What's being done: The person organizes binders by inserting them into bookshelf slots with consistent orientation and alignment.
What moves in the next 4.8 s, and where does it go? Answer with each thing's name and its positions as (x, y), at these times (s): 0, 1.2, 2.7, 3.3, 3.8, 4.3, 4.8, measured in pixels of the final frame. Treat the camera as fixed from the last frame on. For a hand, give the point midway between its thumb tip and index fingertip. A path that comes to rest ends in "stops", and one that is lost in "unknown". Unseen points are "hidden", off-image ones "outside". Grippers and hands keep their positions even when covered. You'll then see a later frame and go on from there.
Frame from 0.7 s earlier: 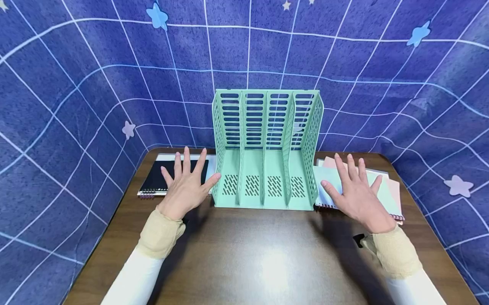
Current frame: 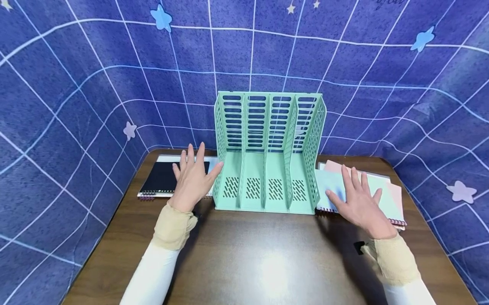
light blue binder with dark red rings: (359, 196) (356, 193) (358, 189) (360, 165) (367, 154) (374, 140) (363, 135)
left hand: (207, 153) (213, 141) (216, 146) stops
right hand: (331, 178) (332, 201) (345, 202) (367, 183) (379, 174) (386, 172) (368, 168)

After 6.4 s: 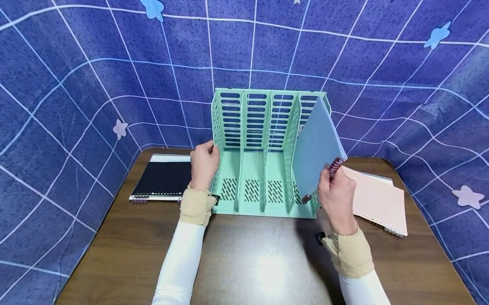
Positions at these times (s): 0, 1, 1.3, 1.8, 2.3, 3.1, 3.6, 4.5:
light blue binder with dark red rings: (316, 151) (306, 155) (305, 156) stops
right hand: (322, 171) (307, 173) (302, 173) (299, 174) (298, 169) (295, 168) (294, 172) (357, 158)

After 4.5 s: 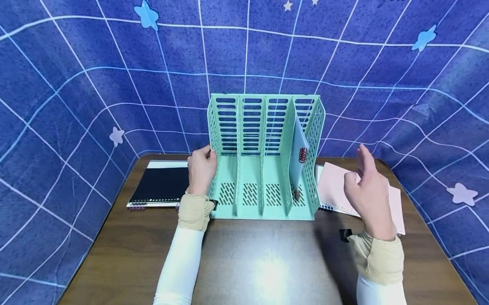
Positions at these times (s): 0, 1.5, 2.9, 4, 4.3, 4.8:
pink binder with clear rings: (341, 189) (361, 195) (361, 188) (390, 154) (400, 142) (392, 135)
right hand: (351, 159) (337, 192) (355, 194) (399, 171) (402, 170) (389, 167)

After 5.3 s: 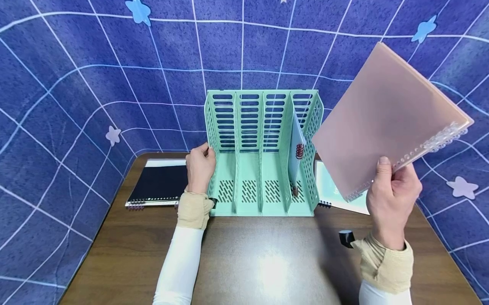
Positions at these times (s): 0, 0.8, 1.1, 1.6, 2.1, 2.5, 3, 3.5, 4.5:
pink binder with clear rings: (384, 121) (332, 136) (319, 142) (309, 148) (308, 151) (306, 153) (304, 154) (299, 154) (299, 154)
right hand: (375, 160) (328, 159) (317, 157) (307, 160) (302, 161) (298, 170) (297, 177) (293, 170) (317, 162)

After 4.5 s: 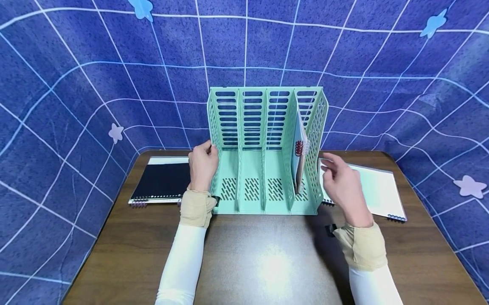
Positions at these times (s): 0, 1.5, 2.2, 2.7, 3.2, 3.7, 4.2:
translucent white-teal binder with dark rings: (365, 189) (365, 189) (362, 188) (363, 187) (364, 185) (368, 174) (376, 159)
right hand: (322, 161) (323, 191) (321, 197) (323, 197) (330, 188) (348, 178) (376, 160)

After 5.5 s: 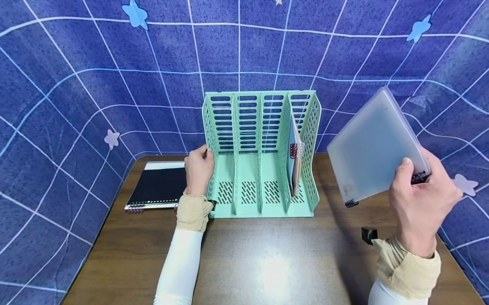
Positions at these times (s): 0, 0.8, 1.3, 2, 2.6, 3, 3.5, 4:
translucent white-teal binder with dark rings: (374, 148) (377, 146) (348, 143) (323, 145) (312, 148) (309, 149) (303, 150) (301, 151)
right hand: (406, 154) (416, 160) (379, 152) (336, 149) (318, 151) (310, 157) (299, 163) (294, 168)

